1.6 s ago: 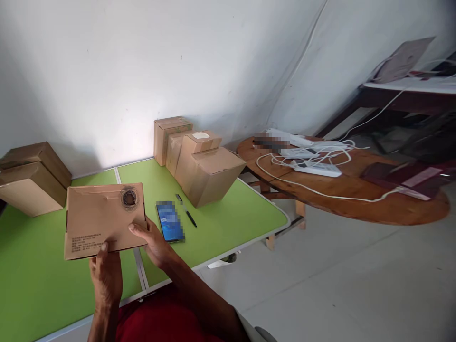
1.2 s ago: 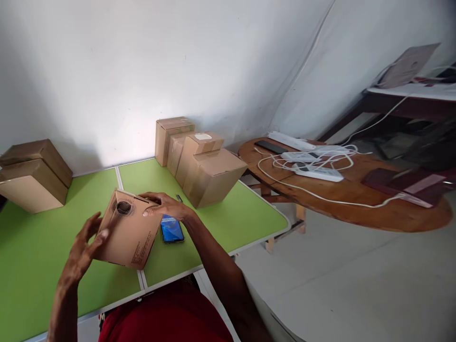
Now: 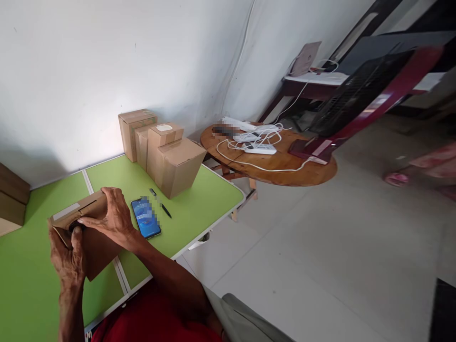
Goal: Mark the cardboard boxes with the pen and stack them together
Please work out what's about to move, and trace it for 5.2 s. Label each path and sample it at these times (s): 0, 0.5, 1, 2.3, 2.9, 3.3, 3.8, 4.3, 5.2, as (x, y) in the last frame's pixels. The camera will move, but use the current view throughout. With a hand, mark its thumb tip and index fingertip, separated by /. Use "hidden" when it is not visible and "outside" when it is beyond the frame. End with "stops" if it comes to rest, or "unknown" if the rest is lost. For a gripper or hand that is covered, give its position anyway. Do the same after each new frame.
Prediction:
flat cardboard box with printed text and round hole: (87, 237) (91, 234) (93, 232) (98, 236) (98, 237) (98, 237) (89, 238) (90, 239) (94, 207)
pen: (161, 203) (154, 197) (153, 194) (103, 235) (123, 218) (106, 220) (161, 197) (154, 207) hidden
left hand: (76, 225)/(53, 218) (76, 229)/(63, 227) (88, 239)/(66, 231) (94, 245)/(68, 230) (91, 245)/(67, 231) (94, 246)/(66, 232) (78, 246)/(62, 238) (77, 247)/(68, 241) (88, 219)/(83, 211)
right hand: (78, 219)/(96, 189) (146, 204)/(149, 199) (152, 209)/(159, 214) (80, 242)/(84, 237) (102, 219)/(107, 222) (84, 226)/(87, 225) (155, 200)/(161, 210) (156, 210)/(161, 211) (140, 231)/(144, 225)

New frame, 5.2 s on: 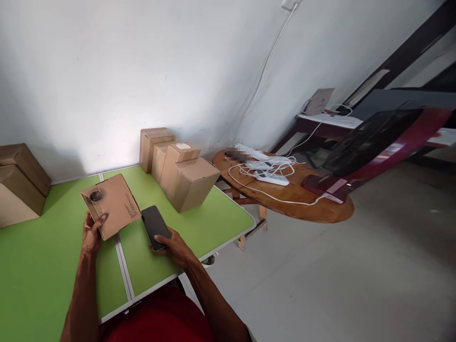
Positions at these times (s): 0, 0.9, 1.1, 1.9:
flat cardboard box with printed text and round hole: (111, 205) hidden hidden (85, 212)
smartphone: (156, 228) (107, 218) (111, 215) (148, 225)
right hand: (150, 237)/(154, 232) (112, 236)/(111, 223) (113, 237)/(111, 223) (140, 231)/(143, 231)

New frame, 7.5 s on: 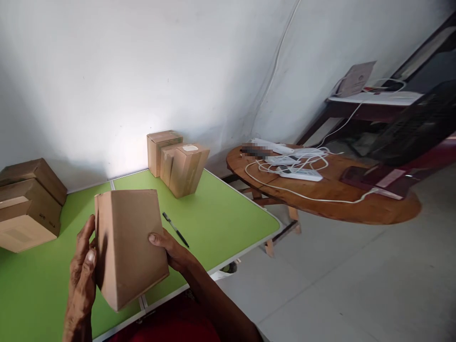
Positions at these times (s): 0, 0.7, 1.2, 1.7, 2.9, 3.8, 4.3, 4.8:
taped cardboard box with torn corner: (130, 245) (126, 233) (125, 242) (118, 262) (113, 273) (110, 272) (110, 267) (107, 271)
left hand: (97, 247)/(88, 219) (111, 259)/(97, 233) (116, 277)/(100, 253) (106, 256)/(98, 237) (106, 246)/(95, 250) (105, 245)/(94, 243) (97, 245)/(86, 244) (89, 246)/(83, 245)
right hand: (148, 239)/(133, 228) (145, 212)/(129, 206) (127, 238)/(123, 200) (121, 251)/(115, 229) (114, 247)/(122, 249) (116, 236)/(114, 241) unknown

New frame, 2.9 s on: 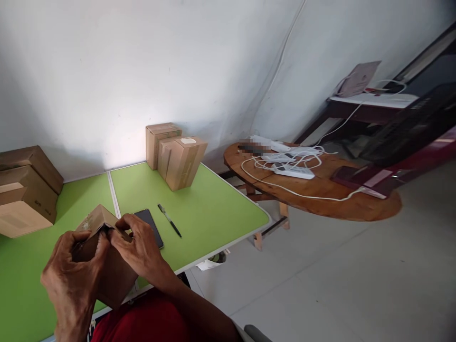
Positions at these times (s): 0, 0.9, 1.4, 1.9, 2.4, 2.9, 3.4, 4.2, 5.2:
pen: (170, 220) (170, 220) (170, 220) (170, 220) (168, 219) (150, 222) (144, 225) (170, 205) (167, 217)
left hand: (100, 231)/(90, 235) (100, 230)/(89, 229) (92, 231)/(81, 229) (85, 231)/(79, 231) (88, 231)/(84, 229) (92, 227)/(93, 224) (93, 228)/(96, 225) (91, 227)/(91, 225) (89, 227)/(87, 225)
right hand: (109, 233)/(116, 234) (111, 223)/(109, 228) unknown

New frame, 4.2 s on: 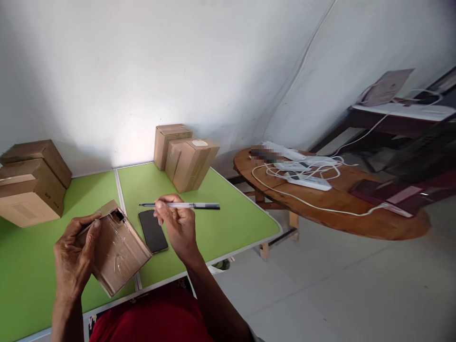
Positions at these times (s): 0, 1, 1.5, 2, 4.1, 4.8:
taped cardboard box with torn corner: (118, 249) (115, 246) (113, 247) (113, 248) (110, 254) (82, 242)
pen: (180, 205) (175, 219) stops
smartphone: (153, 231) (150, 225) (153, 229) (170, 228) (157, 214) (156, 218)
left hand: (100, 221)/(99, 219) (98, 222)/(95, 219) (95, 223)/(93, 220) (95, 223)/(93, 220) (87, 230)/(89, 229) (36, 283)/(40, 268)
right hand: (156, 202)/(154, 209) (144, 243)/(156, 229) (151, 244)/(159, 233) (173, 238)/(165, 227) (159, 215)/(165, 219) (106, 240)/(97, 230)

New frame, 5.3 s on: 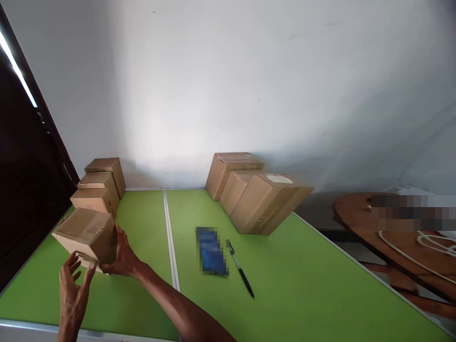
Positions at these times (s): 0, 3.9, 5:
taped cardboard box with torn corner: (87, 237) (130, 219) (130, 219)
long cardboard box with white label: (271, 203) (208, 277) (195, 281)
right hand: (97, 273)/(111, 221) (213, 256)/(190, 227) (181, 234)/(190, 211)

